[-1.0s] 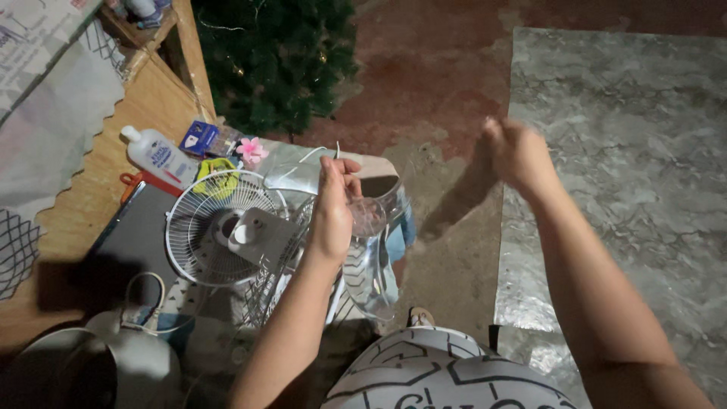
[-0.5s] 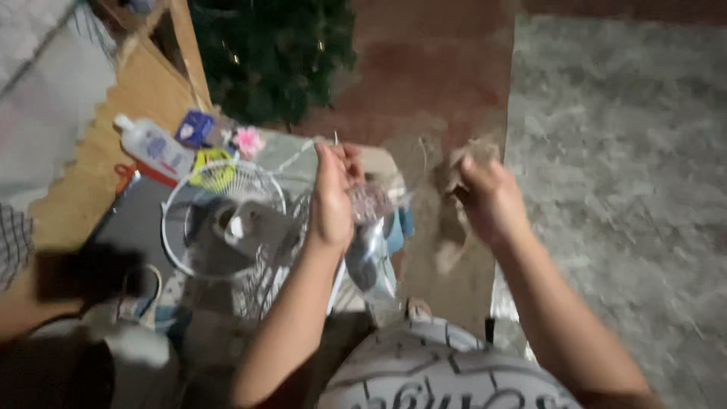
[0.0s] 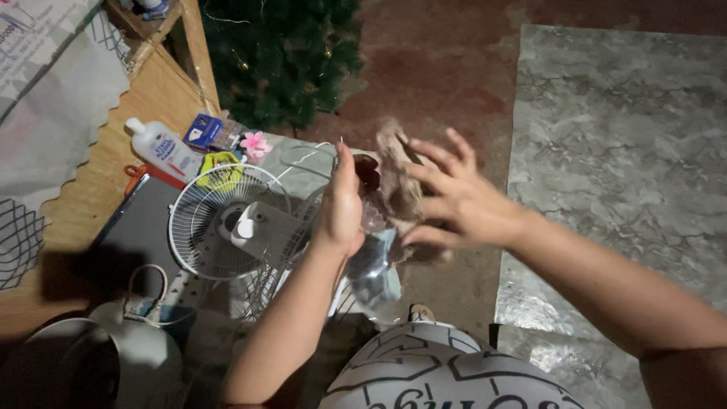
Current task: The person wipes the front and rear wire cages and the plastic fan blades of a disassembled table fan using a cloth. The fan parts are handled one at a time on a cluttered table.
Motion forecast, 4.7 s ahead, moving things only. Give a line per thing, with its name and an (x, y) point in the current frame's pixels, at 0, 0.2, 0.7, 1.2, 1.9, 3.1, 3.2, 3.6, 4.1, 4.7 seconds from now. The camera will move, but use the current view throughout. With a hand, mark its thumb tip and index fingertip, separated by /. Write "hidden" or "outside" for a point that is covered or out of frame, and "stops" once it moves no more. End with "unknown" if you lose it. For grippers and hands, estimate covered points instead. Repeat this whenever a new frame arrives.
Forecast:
clear plastic fan blade: (370, 216) (371, 217) (375, 213) (365, 210) (368, 215) (358, 204) (355, 202) (400, 182) (386, 166) (361, 160)
beige cleaning cloth: (400, 182) (400, 206) (421, 204) (393, 204) (398, 198) (384, 213) (392, 213) (477, 179) (446, 200) (404, 173)
left hand: (337, 156)/(376, 155) (336, 154)/(369, 167) (328, 165)/(359, 165) (355, 238)/(353, 175) (409, 291)/(362, 214) (291, 165)/(329, 157) (324, 144)/(332, 143) (408, 217)/(407, 192) (381, 211)/(392, 185) (380, 198)/(376, 171)
right hand: (414, 248)/(409, 218) (402, 232)/(389, 214) (425, 198)/(420, 194) (381, 232)/(376, 222) (385, 231)/(374, 219) (389, 283)/(375, 241) (403, 251)/(393, 225) (470, 161)/(477, 148) (413, 208)/(414, 190) (399, 204)/(391, 170)

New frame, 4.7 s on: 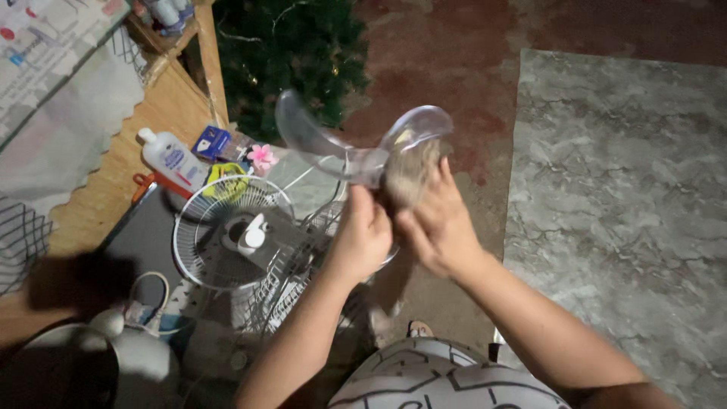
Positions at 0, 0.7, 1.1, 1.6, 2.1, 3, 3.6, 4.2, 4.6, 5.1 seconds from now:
clear plastic fan blade: (368, 166) (380, 177) (377, 174) (388, 182) (375, 179) (352, 170) (272, 50) (257, 125) (320, 152) (362, 178)
beige cleaning cloth: (411, 180) (441, 208) (415, 185) (451, 138) (433, 146) (398, 170) (329, 48) (292, 131) (310, 170) (313, 168)
left hand: (386, 203)/(383, 178) (394, 204)/(403, 206) (401, 210)/(398, 192) (408, 219)/(404, 215) (394, 211)/(387, 211) (378, 195)/(368, 184) (324, 93)/(263, 87) (262, 116)/(231, 139) (333, 139)/(309, 170) (374, 181)/(325, 185)
right hand: (405, 209)/(398, 176) (475, 182)/(451, 179) (427, 219)/(411, 207) (428, 195)/(420, 174) (423, 193)/(402, 172) (402, 147)/(379, 147) (305, 59)/(297, 61) (282, 130)/(264, 144) (289, 185)/(247, 184) (316, 192)/(262, 199)

